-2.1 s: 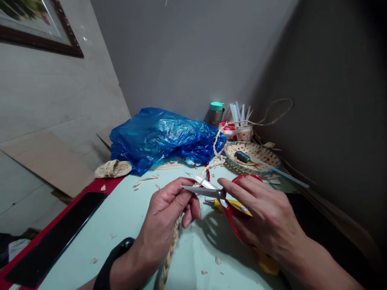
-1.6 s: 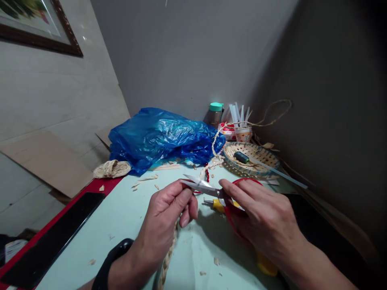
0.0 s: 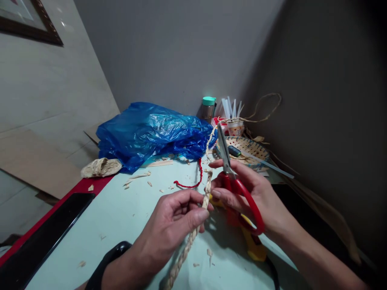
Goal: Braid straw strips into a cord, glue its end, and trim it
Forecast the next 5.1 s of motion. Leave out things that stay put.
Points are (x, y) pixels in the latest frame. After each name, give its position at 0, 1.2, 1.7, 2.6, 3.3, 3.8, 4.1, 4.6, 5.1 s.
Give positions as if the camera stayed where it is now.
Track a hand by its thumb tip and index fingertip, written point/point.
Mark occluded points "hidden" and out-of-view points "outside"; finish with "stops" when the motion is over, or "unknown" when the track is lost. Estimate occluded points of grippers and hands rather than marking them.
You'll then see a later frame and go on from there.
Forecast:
red-handled scissors: (229, 173) (216, 182) (216, 184) (258, 154) (325, 135) (252, 157) (234, 166) (232, 168) (236, 165)
braided straw cord: (208, 189) (192, 161) (194, 162) (227, 190) (255, 166) (217, 182) (213, 192) (216, 195) (202, 175)
left hand: (211, 207)/(211, 208) (195, 191)/(194, 179) (193, 187)/(192, 173) (214, 212)/(211, 223) (227, 185)/(226, 187) (196, 180)/(201, 182) (208, 202)/(210, 197) (211, 206)/(212, 204) (198, 189)/(200, 184)
right hand: (211, 190)/(211, 168) (224, 187)/(215, 176) (226, 187)/(217, 186) (241, 164)/(239, 161) (303, 136)/(284, 132) (236, 168)/(232, 160) (217, 184)/(221, 174) (216, 186)/(220, 179) (219, 178)/(218, 169)

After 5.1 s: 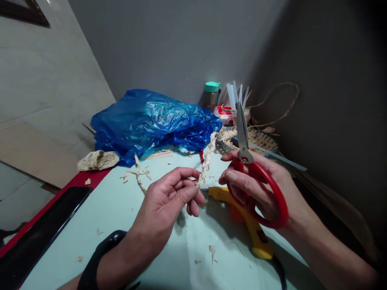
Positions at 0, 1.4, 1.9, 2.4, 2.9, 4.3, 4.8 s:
red-handled scissors: (245, 158) (217, 179) (219, 179) (220, 179) (220, 179) (221, 183) (232, 167)
braided straw cord: (204, 169) (192, 166) (193, 163) (194, 162) (195, 161) (197, 163) (196, 165)
left hand: (200, 185)/(203, 179) (195, 181)/(199, 178) (196, 180)/(199, 169) (195, 182)/(200, 171) (196, 182)/(201, 171) (197, 185)/(199, 179) (191, 178)/(196, 178)
right hand: (224, 173)/(223, 163) (227, 181)/(220, 169) (228, 182)/(220, 174) (233, 180)/(222, 176) (235, 180)/(223, 175) (232, 180)/(221, 176) (239, 175)/(230, 168)

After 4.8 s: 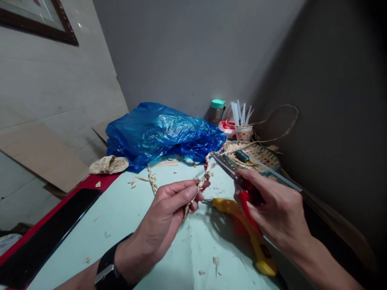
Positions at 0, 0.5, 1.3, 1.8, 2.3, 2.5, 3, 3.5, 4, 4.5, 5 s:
red-handled scissors: (238, 180) (227, 190) (232, 185) (236, 181) (225, 188) (225, 188) (226, 187) (228, 186) (228, 191) (229, 196) (229, 196)
braided straw cord: (205, 176) (205, 172) (203, 182) (203, 179) (204, 179) (206, 180) (207, 179) (206, 180) (207, 188) (202, 194) (196, 196)
left hand: (201, 187)/(205, 188) (205, 192)/(208, 183) (203, 188)/(208, 183) (197, 185)/(203, 186) (199, 189)/(207, 181) (200, 189)/(211, 182) (201, 192)/(211, 189) (201, 192)/(201, 208) (201, 198)/(191, 220) (196, 198)/(190, 218) (195, 194)/(191, 213)
right hand: (244, 187)/(235, 180) (234, 197)/(225, 178) (240, 188)/(231, 182) (233, 190)/(229, 183) (230, 198)/(223, 173) (231, 197)/(224, 173) (231, 197)/(223, 173) (235, 196)/(225, 173) (238, 194)/(227, 177) (235, 195)/(228, 183) (238, 195)/(226, 185)

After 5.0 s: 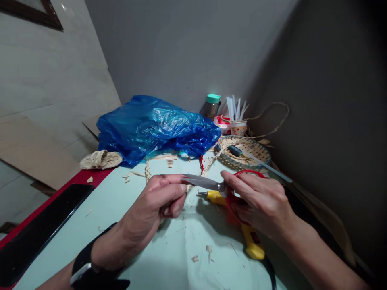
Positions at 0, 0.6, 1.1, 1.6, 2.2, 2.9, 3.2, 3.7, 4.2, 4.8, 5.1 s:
red-handled scissors: (223, 188) (237, 167) (242, 165) (244, 162) (218, 187) (217, 186) (218, 187) (244, 162) (257, 158) (266, 156) (263, 157)
braided straw cord: (190, 188) (213, 190) (218, 196) (217, 188) (190, 171) (192, 172) (189, 179) (213, 186) (227, 189) (224, 181) (225, 186)
left hand: (190, 186)/(185, 203) (209, 198)/(212, 206) (217, 215)/(211, 212) (213, 198)/(207, 199) (185, 179)/(183, 177) (186, 181)/(187, 182) (186, 180)/(186, 181) (201, 196)/(202, 182) (208, 201)/(216, 208) (199, 200)/(210, 205) (206, 202)/(216, 200)
right hand: (231, 186)/(220, 177) (219, 176)/(221, 167) (225, 179)/(228, 161) (226, 175)/(231, 158) (219, 193)/(215, 178) (226, 190)/(216, 173) (228, 188)/(218, 177) (226, 167)/(225, 165) (239, 163)/(239, 150) (238, 166)/(245, 148) (239, 166)/(247, 147)

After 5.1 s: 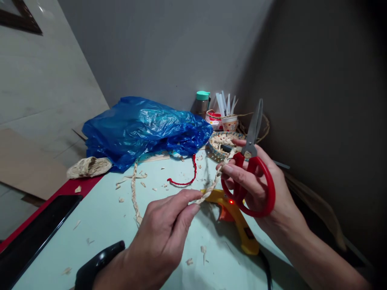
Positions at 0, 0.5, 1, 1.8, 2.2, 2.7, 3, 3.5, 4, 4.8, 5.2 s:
red-handled scissors: (249, 152) (236, 157) (228, 163) (225, 165) (224, 165) (229, 160) (230, 160) (231, 160) (234, 158) (223, 170) (205, 184)
braided straw cord: (213, 185) (208, 194) (204, 195) (204, 196) (200, 189) (200, 189) (200, 184) (199, 184) (204, 183) (187, 175) (179, 176)
left hand: (195, 204)/(206, 200) (205, 210)/(207, 206) (198, 204)/(202, 206) (197, 200)/(205, 205) (192, 193)/(194, 208) (192, 194)/(203, 194) (192, 194)/(200, 192) (188, 185)/(197, 195) (195, 195)/(197, 198) (187, 187)/(186, 187) (182, 184)/(186, 177)
right hand: (224, 164)/(234, 143) (213, 174)/(226, 147) (208, 182)/(212, 158) (208, 180)/(207, 165) (206, 177)/(205, 170) (211, 170)/(213, 166) unknown

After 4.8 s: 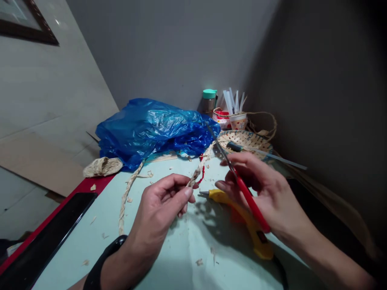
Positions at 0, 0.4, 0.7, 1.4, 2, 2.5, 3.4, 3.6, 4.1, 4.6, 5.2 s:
red-handled scissors: (233, 170) (214, 184) (218, 180) (215, 181) (224, 171) (234, 165) (243, 159) (246, 156) (251, 153) (248, 156) (242, 162)
braided straw cord: (196, 175) (188, 176) (191, 171) (193, 168) (195, 174) (200, 173) (212, 181) (213, 182) (214, 181) (212, 184) (214, 188)
left hand: (196, 187)/(195, 187) (191, 184)/(195, 177) (190, 183)/(196, 175) (191, 184)/(198, 182) (189, 183)/(192, 174) (193, 185)/(194, 174) (202, 190)/(207, 196) (202, 190)/(207, 200) (205, 193)/(202, 190) (201, 194)/(204, 185) (208, 200)/(211, 195)
right hand: (219, 187)/(222, 169) (224, 195)/(212, 177) (226, 190)/(215, 174) (227, 187)/(216, 173) (219, 180)/(217, 180) (216, 175)/(220, 173) (224, 169)/(224, 162) (227, 165)/(228, 161) (228, 168)/(233, 158) (227, 166)/(231, 159) (218, 176)/(224, 166)

